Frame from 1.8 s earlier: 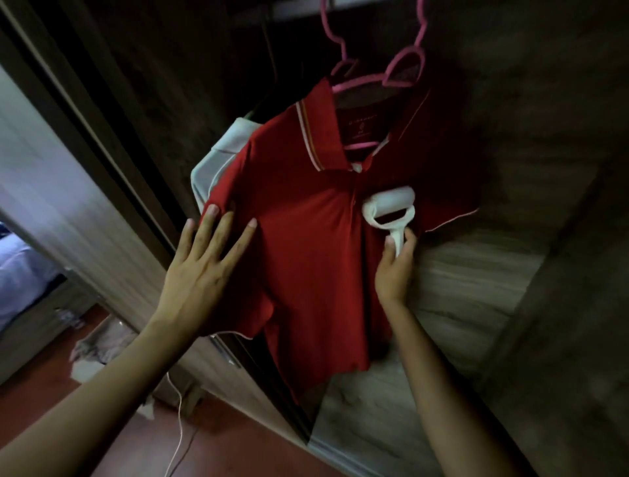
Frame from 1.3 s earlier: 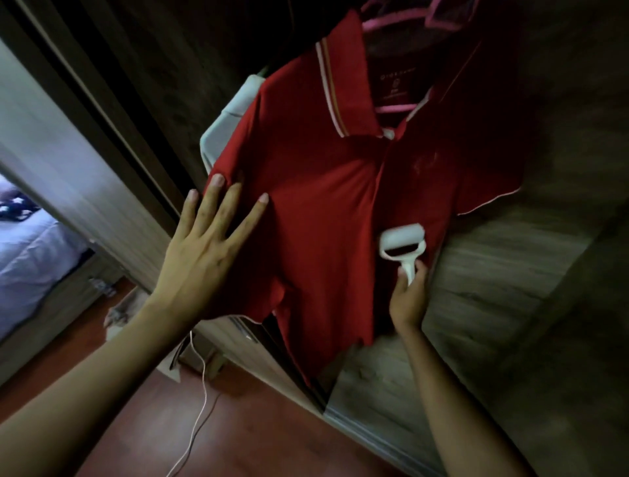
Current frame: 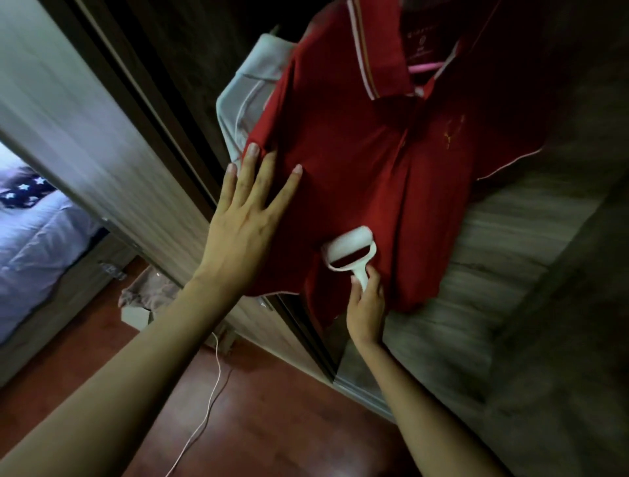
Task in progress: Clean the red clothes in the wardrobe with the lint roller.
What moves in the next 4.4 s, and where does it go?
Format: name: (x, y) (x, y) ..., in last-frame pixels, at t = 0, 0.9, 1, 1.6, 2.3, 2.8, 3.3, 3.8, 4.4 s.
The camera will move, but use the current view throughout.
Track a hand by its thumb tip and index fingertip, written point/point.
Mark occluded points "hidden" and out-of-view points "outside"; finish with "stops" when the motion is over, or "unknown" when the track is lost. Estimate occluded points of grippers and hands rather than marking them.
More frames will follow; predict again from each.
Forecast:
white lint roller: (352, 255) (362, 297) (383, 260) (417, 256) (441, 220) (360, 269) (350, 292) (358, 300) hidden
red polo shirt with white trim: (378, 167) (375, 170) (377, 171) (383, 174) (384, 175) (389, 181) (372, 195) (344, 229) (363, 287)
left hand: (270, 206)/(293, 161) (274, 205)/(289, 162) (277, 206)/(293, 163) (277, 206)/(294, 165) (283, 213)/(298, 167) (284, 214)/(301, 172) (272, 223)/(295, 183) (240, 267)/(256, 212) outside
right hand: (355, 278)/(365, 267) (373, 317)/(378, 305) (391, 286)/(401, 274) (422, 278)/(434, 268) (450, 243)/(456, 234) (372, 289)/(378, 273) (362, 309)/(371, 294) (359, 345)/(372, 348) unknown

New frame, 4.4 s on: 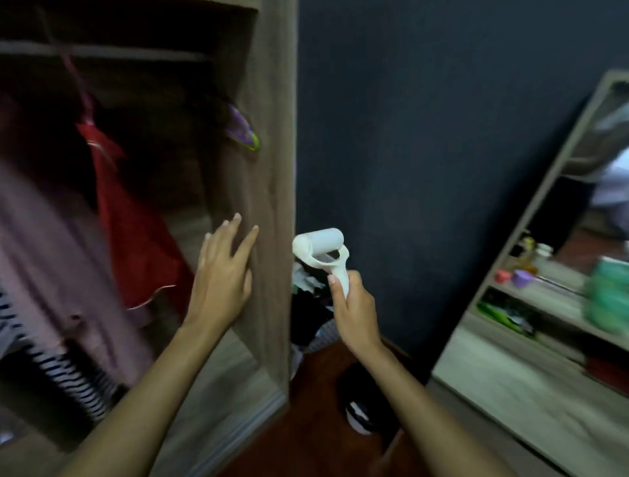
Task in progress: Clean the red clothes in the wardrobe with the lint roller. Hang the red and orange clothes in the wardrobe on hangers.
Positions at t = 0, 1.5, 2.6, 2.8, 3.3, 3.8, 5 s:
white lint roller: (323, 254) (550, 396) hidden hidden hidden hidden hidden
left hand: (238, 275)/(250, 230) (488, 384)/(479, 349) (176, 327)/(154, 276) (109, 281)/(91, 225) (52, 81)/(26, 10) outside outside
right hand: (334, 277)/(336, 284) (562, 412)/(571, 406) (225, 310)/(229, 272) (167, 251)/(175, 214) (111, 53)/(118, 10) outside outside

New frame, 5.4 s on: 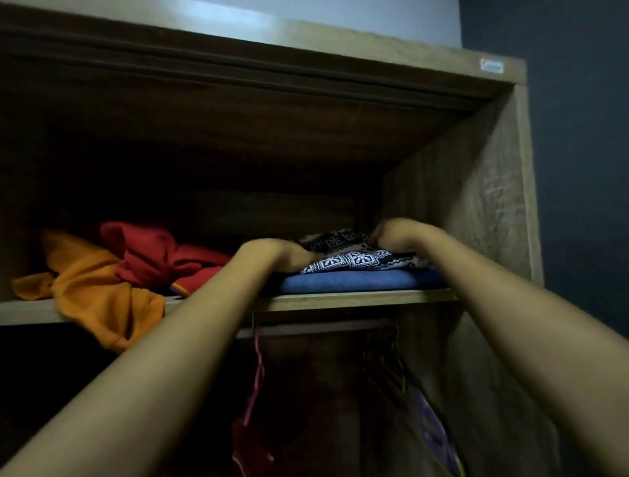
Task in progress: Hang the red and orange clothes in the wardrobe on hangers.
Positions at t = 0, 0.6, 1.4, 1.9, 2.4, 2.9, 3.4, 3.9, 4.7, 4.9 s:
red polo shirt with yellow trim: (162, 259) (162, 259) (167, 248) (256, 157) (331, 462) outside outside outside outside outside
orange shirt: (96, 290) (96, 290) (116, 297) (109, 296) (105, 308) stops
folded black and white patterned garment: (354, 255) (331, 255) (342, 266) stops
left hand: (328, 246)/(311, 245) (300, 232)/(280, 226) (147, 282)/(127, 248) (146, 274)/(135, 235) outside outside outside outside outside (307, 468)/(302, 470)
right hand: (381, 243)/(376, 248) (354, 223)/(351, 217) (211, 247)/(180, 218) (312, 193)/(340, 140) (382, 462)/(391, 397) outside outside outside (374, 430)/(373, 410) (408, 394)/(402, 382)

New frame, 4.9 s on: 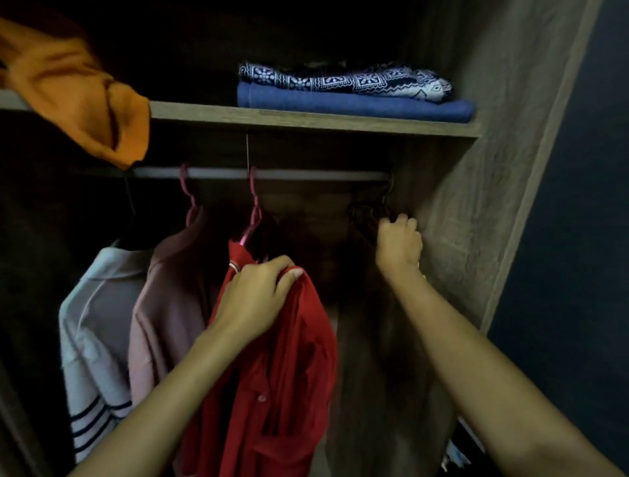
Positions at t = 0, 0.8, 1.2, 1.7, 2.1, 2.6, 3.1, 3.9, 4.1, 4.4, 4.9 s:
red polo shirt with yellow trim: (280, 379) (280, 373) (263, 386) (253, 404) (256, 422) (258, 433) (268, 429) (278, 459) (286, 451) (258, 444) (265, 416)
purple hanger: hidden (348, 284) (343, 316) (366, 331) (357, 379) (334, 290) (296, 352) (297, 352) (297, 345) (301, 364) (255, 312)
left hand: (299, 269)/(295, 273) (274, 264)/(273, 266) (268, 271)/(266, 273) (265, 285)/(263, 289) (258, 291)/(259, 293) (271, 291)/(264, 305) (216, 288)/(228, 297) (250, 354)/(238, 352) (228, 350)/(226, 343) (231, 362)/(233, 347) (229, 325)/(225, 324)
right hand: (391, 234)/(388, 225) (334, 258)/(333, 247) (329, 290)/(326, 292) (335, 277)/(327, 274) (320, 285)/(327, 304) (371, 293)/(359, 304) (347, 311)/(347, 319) (302, 306)/(313, 312) (334, 310)/(321, 314) (352, 350)/(354, 346) (275, 332)/(270, 350)

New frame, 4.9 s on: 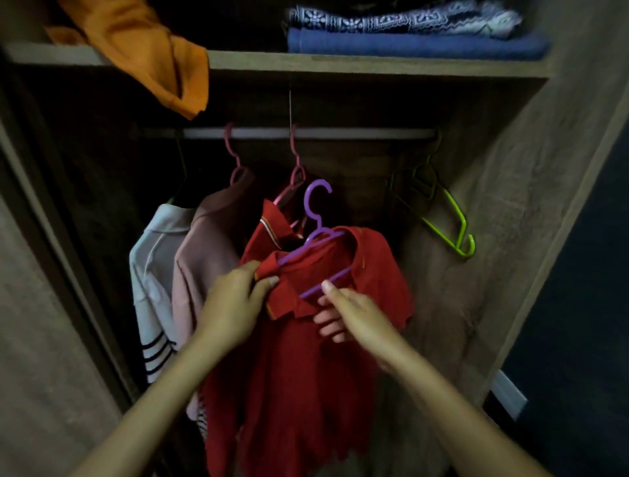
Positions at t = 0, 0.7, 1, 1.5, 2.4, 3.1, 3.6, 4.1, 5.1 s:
red polo shirt with yellow trim: (314, 354) (345, 297) (324, 284) (335, 305) (400, 271) stops
orange shirt: (145, 54) (145, 54) (145, 54) (145, 54) (168, 80) (293, 180) (276, 317) (279, 351) (292, 347)
purple hanger: (316, 251) (354, 182) (342, 149) (355, 138) stops
left hand: (280, 275)/(275, 275) (273, 227)/(268, 193) (267, 242)/(272, 196) (267, 266)/(274, 207) outside (223, 136)/(228, 117) (253, 276)/(278, 258) (263, 262)/(265, 249) (263, 280)/(258, 285)
right hand: (322, 283)/(316, 300) (349, 209)/(347, 223) (335, 172)/(333, 188) (342, 241)/(362, 205) (121, 30)/(114, 22) (341, 165)/(326, 153) (288, 279)/(258, 271) (286, 283)/(292, 257) (330, 201)/(321, 201)

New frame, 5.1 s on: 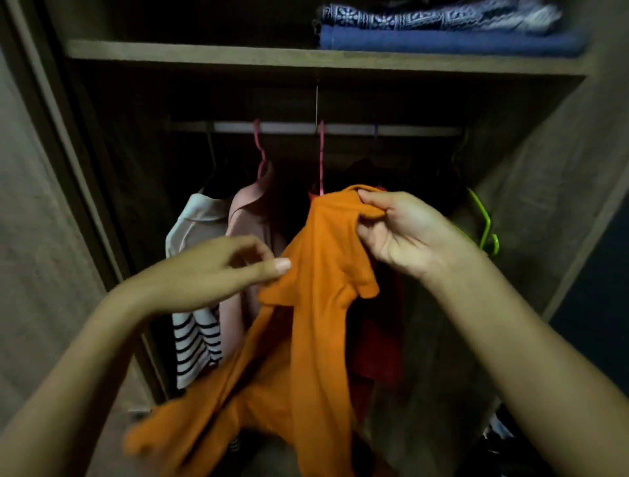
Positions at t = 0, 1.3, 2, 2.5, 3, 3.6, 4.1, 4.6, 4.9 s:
orange shirt: (310, 334) (350, 343) (330, 350) (343, 323) (306, 306) (307, 324) (313, 377) (262, 425) outside
lime green hanger: (480, 216) (480, 216) (480, 216) (480, 216) (461, 159) (451, 191) (511, 291) (422, 271) (302, 293)
left hand: (289, 265)/(282, 272) (287, 254)/(294, 266) (322, 255)/(304, 269) (359, 185)/(361, 201) (341, 204)/(338, 222) (330, 213)/(328, 230) (332, 248)/(337, 265) (267, 279)/(249, 317) (233, 331)/(228, 360)
right hand: (354, 193)/(346, 193) (418, 245)/(401, 247) (393, 269)/(389, 266) (421, 208)/(431, 196) (445, 208)/(457, 189) (442, 176)/(435, 165) (444, 213)/(439, 232) (402, 238)/(411, 267) (388, 280)/(380, 305)

